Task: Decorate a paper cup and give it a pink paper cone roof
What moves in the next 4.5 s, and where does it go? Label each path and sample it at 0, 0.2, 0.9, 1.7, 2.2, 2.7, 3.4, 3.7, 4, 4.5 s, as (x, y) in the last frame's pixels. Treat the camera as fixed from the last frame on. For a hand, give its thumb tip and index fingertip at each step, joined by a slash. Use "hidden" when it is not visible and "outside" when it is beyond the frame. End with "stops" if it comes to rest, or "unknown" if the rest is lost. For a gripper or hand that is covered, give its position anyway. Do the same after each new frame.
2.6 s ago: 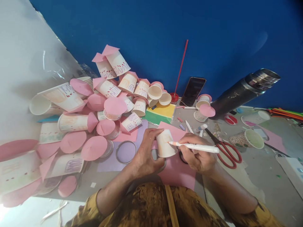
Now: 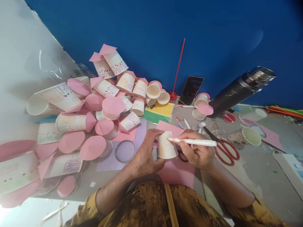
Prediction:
white paper cup: (167, 146) (167, 146) (168, 146) (169, 144) (167, 144) (168, 145) (168, 146) (169, 146) (169, 145) (165, 139)
white marker with orange tip: (193, 142) (192, 143) (191, 142) (198, 137) (198, 144) (194, 145) (196, 140) (197, 140) (196, 140) (208, 130)
left hand: (161, 157)/(165, 135) (161, 158)/(166, 135) (162, 158)/(166, 135) (161, 157)/(165, 132) (160, 156)/(164, 133) (161, 156)/(165, 134) (162, 158)/(166, 134) (162, 158)/(166, 134) (162, 158)/(166, 134) (160, 152)/(161, 128)
right hand: (181, 141)/(177, 141) (181, 141)/(177, 142) (181, 142)/(177, 143) (186, 139)/(183, 140) (185, 143)/(183, 143) (182, 142)/(178, 143) (184, 140)/(180, 140) (184, 140)/(181, 140) (184, 140)/(181, 141) (194, 130)/(192, 125)

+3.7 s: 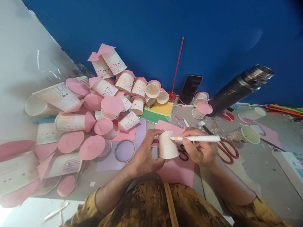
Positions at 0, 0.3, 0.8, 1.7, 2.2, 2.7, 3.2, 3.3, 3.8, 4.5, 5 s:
white paper cup: (168, 145) (168, 144) (164, 139) (156, 128) (156, 131) (158, 132) (160, 133) (160, 133) (160, 133) (170, 151) (168, 145)
white marker with orange tip: (196, 139) (195, 138) (207, 129) (190, 130) (189, 130) (187, 129) (185, 130) (186, 130) (227, 126) (230, 121) (209, 129)
left hand: (162, 157)/(165, 133) (161, 157)/(165, 133) (159, 151)/(160, 128) (158, 137)/(146, 120) (157, 140)/(149, 124) (159, 140)/(151, 125) (160, 141)/(153, 125) (160, 140)/(152, 125) (161, 139)/(154, 125) (168, 156)/(167, 140) (166, 153)/(163, 133)
right hand: (183, 139)/(180, 139) (183, 138)/(180, 140) (193, 128)/(191, 124) (190, 130)/(191, 131) (190, 131)/(190, 131) (190, 133)/(189, 131) (188, 135)/(188, 132) (189, 134)/(188, 131) (227, 125)/(224, 121) (231, 120)/(217, 119) (206, 128)/(197, 126)

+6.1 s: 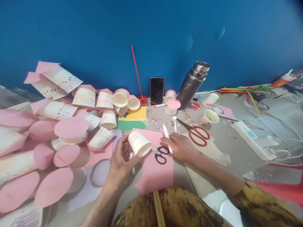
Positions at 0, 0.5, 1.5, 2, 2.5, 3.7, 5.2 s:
white paper cup: (140, 144) (134, 144) (132, 142) (133, 142) (132, 144) (136, 148) (137, 146)
white marker with orange tip: (168, 138) (155, 135) stops
white marker with purple end: (175, 127) (175, 131) (160, 137) (151, 146) (150, 147) (146, 157) (156, 144)
left hand: (143, 152)/(132, 137) (130, 149)/(127, 138) (135, 155)/(122, 134) (134, 158)/(123, 133) (135, 156)/(126, 135) (142, 158)/(132, 137) (140, 160)/(130, 137)
right hand: (167, 144)/(163, 141) (181, 133)/(175, 132) (166, 126)/(162, 133) (154, 142)/(155, 142) (153, 144)/(154, 144) (149, 150)/(151, 151) (157, 140)/(157, 142)

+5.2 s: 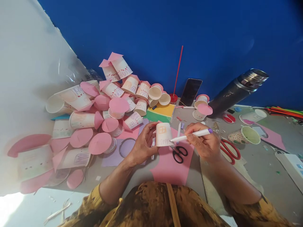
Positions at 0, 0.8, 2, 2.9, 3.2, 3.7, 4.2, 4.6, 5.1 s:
white marker with purple end: (191, 136) (195, 122) (189, 141) (190, 135) (191, 135) (194, 131) (196, 122) (180, 126) (196, 136)
left hand: (164, 147)/(159, 125) (162, 145)/(157, 122) (164, 146)/(159, 123) (166, 150)/(159, 126) (165, 151)/(159, 127) (164, 150)/(158, 126) (164, 148)/(157, 124) (165, 153)/(161, 122) (165, 150)/(159, 124)
right hand: (187, 134)/(185, 137) (192, 125)/(186, 118) (179, 143)/(179, 142) (182, 137)/(181, 137) (184, 135)/(183, 137) (189, 131)/(187, 133) (195, 123)/(188, 120) (170, 151)/(171, 123) (193, 138)/(185, 136)

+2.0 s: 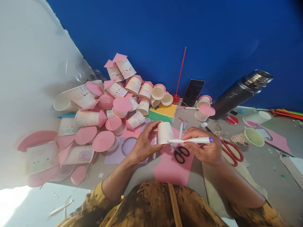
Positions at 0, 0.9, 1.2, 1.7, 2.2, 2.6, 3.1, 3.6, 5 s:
white marker with purple end: (191, 141) (192, 135) (194, 135) (197, 131) (199, 122) (182, 125) (199, 135) (193, 140) (202, 129)
left hand: (166, 146)/(161, 123) (168, 149)/(162, 125) (167, 150)/(161, 126) (166, 149)/(160, 125) (166, 147)/(159, 123) (167, 152)/(163, 121) (167, 149)/(161, 124) (167, 150)/(162, 124) (167, 148)/(159, 124)
right hand: (181, 142)/(182, 141) (184, 136)/(184, 137) (186, 135)/(186, 137) (191, 131)/(189, 132) (198, 123)/(191, 120) (172, 150)/(173, 122) (195, 137)/(187, 135) (186, 140)/(183, 141) (200, 128)/(193, 131)

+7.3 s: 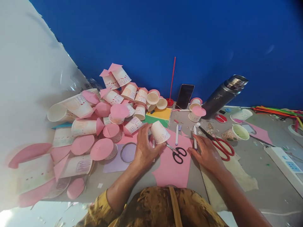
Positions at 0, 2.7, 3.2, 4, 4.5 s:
white marker with purple end: (195, 137) (189, 132) stops
right hand: (190, 147)/(192, 134) (212, 131)/(211, 135) (179, 137)/(179, 141) stops

